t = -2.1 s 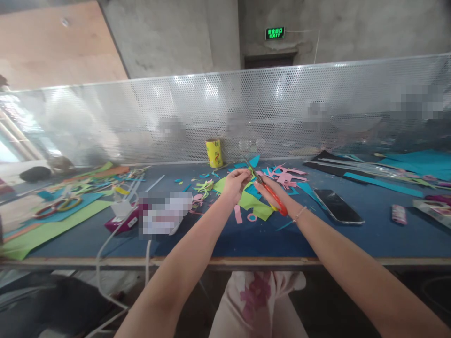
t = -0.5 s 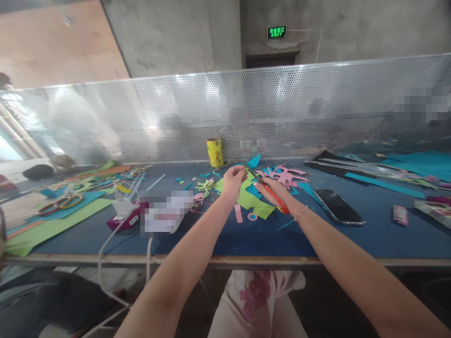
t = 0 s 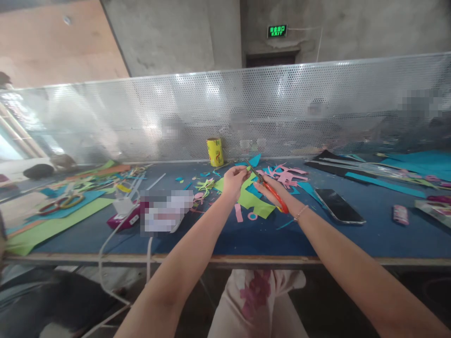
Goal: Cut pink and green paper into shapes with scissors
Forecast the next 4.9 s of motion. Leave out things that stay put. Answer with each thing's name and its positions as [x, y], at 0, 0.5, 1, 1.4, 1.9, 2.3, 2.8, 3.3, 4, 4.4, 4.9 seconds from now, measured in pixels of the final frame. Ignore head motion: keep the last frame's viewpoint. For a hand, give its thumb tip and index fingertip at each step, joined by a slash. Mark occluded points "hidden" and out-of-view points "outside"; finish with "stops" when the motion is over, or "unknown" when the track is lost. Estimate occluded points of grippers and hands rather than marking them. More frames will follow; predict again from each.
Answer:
red and yellow scissors: [271, 191] [273, 188] [275, 182] [277, 181] [281, 180] [279, 182] [276, 181] [276, 184] [275, 188] [275, 193] [285, 194]
small green paper piece: [249, 169] [246, 167] [259, 173] [259, 173] [258, 174] [256, 174] [257, 173] [261, 178] [247, 167] [241, 169] [246, 174]
left hand: [248, 171]/[245, 169] [246, 170]/[244, 168] [256, 180]/[257, 177] [257, 180]/[258, 177] [257, 178]/[257, 176] [255, 179]/[255, 177] [257, 176]/[256, 175] [261, 178]/[260, 181] [245, 165]/[245, 171] [242, 172]/[240, 174] [248, 174]/[246, 176]
right hand: [254, 186]/[259, 187] [260, 180]/[262, 183] [261, 178]/[265, 175] [264, 178]/[267, 174] [268, 174]/[271, 170] [269, 178]/[268, 175] [263, 178]/[267, 176] unknown

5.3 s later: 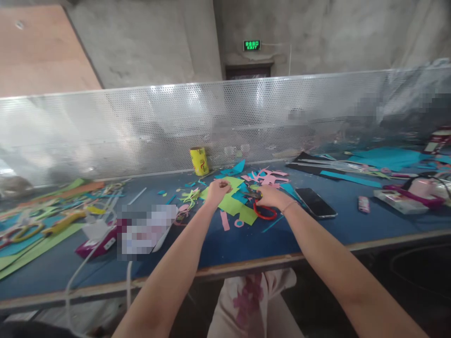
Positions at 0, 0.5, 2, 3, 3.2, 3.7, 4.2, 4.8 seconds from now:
small green paper piece: [231, 183] [232, 185] [234, 185] [236, 185] [239, 185] [241, 189] [244, 191] [247, 194]
left hand: [231, 186]/[229, 185] [235, 186]/[232, 184] [240, 186]/[236, 185] [241, 186]/[237, 186] [242, 187]/[239, 187] [244, 191]/[241, 191] [249, 191]/[246, 194] [250, 194]/[248, 196]
right hand: [257, 205]/[255, 197] [341, 173]/[339, 175] [450, 200]/outside outside [428, 185]/[426, 187] [258, 181]/[251, 185] [244, 194]/[250, 198] [249, 196]/[254, 201]

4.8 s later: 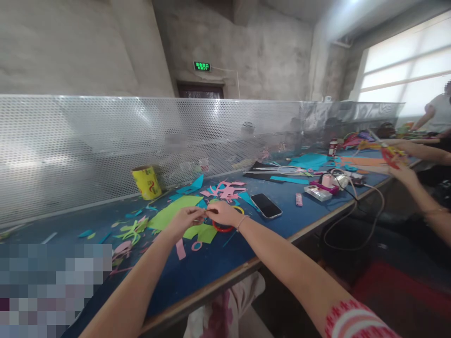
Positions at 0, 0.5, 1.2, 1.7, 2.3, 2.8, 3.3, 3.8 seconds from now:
small green paper piece: [205, 212] [200, 209] [198, 209] [197, 207] [191, 204] [183, 205] [194, 214] [195, 215]
yellow hot glue gun: hidden [378, 93] [312, 163] [303, 181] [253, 161] [212, 185] [210, 204] [208, 210]
left hand: [207, 212]/[206, 215] [201, 206]/[200, 210] [202, 205]/[199, 208] [199, 204]/[198, 209] [192, 201]/[192, 203] [185, 203]/[185, 205] [195, 217]/[195, 220] [195, 218]/[195, 221]
right hand: [207, 214]/[213, 218] [235, 195]/[234, 199] [331, 161]/[323, 157] [306, 170]/[308, 175] [258, 169]/[257, 169] [216, 192]/[220, 191] [216, 210]/[216, 205] [219, 215]/[219, 214]

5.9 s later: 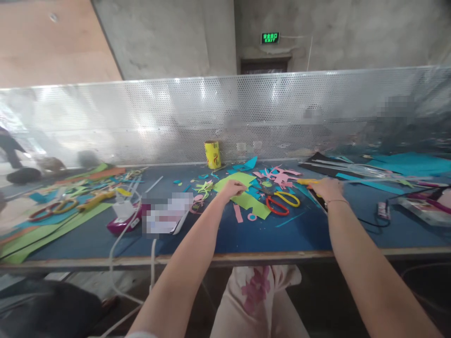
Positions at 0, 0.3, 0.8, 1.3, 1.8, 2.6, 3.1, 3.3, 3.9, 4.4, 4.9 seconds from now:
small green paper piece: [247, 188] [245, 187] [246, 186] [246, 185] [247, 185] [254, 181] [255, 181] [256, 181] [256, 179] hidden hidden
pink and blue paper circle: [252, 217] [252, 217] [252, 217] [251, 224] [249, 203] [258, 183] [258, 182] [259, 182] [258, 179] [259, 179] [264, 178]
left hand: [247, 189]/[246, 190] [246, 188]/[245, 189] [246, 186]/[243, 189] [247, 186]/[243, 190] [249, 186]/[246, 188] [254, 181]/[253, 185] [256, 181]/[254, 183] [256, 180]/[254, 182] [256, 180]/[255, 182] [253, 176]/[254, 180] [241, 173]/[239, 173]
right hand: [306, 181]/[316, 179] [256, 211]/[254, 208] [252, 219]/[254, 218] [251, 222]/[249, 216] [249, 206]/[252, 204] [258, 183]/[263, 183] [258, 182]/[263, 183] [258, 181]/[263, 182] [259, 180]/[263, 181] [260, 179]/[264, 180] [262, 179]/[266, 179]

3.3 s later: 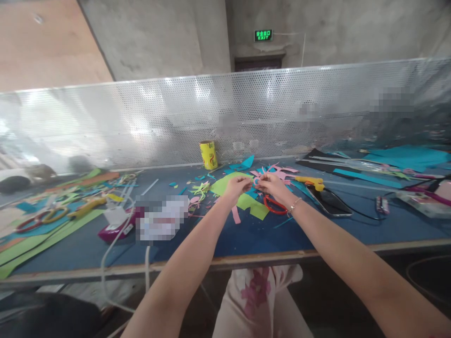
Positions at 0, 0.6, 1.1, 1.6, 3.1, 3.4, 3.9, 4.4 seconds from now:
pink and blue paper circle: [256, 181] [256, 179] [256, 178] [262, 178] [255, 186] [253, 210] stops
notched light green paper sheet: [245, 199] [245, 199] [245, 199] [245, 199] [218, 183] [212, 175] [218, 179] [216, 178]
left hand: [253, 180]/[251, 182] [253, 180]/[252, 181] [250, 175]/[251, 179] [237, 173]/[235, 173] [220, 178]/[221, 178] [222, 171]/[222, 173] [226, 173]/[225, 176] [222, 167]/[222, 168]
right hand: [256, 181]/[260, 181] [256, 180]/[260, 180] [257, 179]/[262, 179] [259, 178]/[263, 178] [259, 188]/[260, 184] [255, 207]/[251, 206] [260, 202]/[251, 206] [274, 205]/[272, 191]

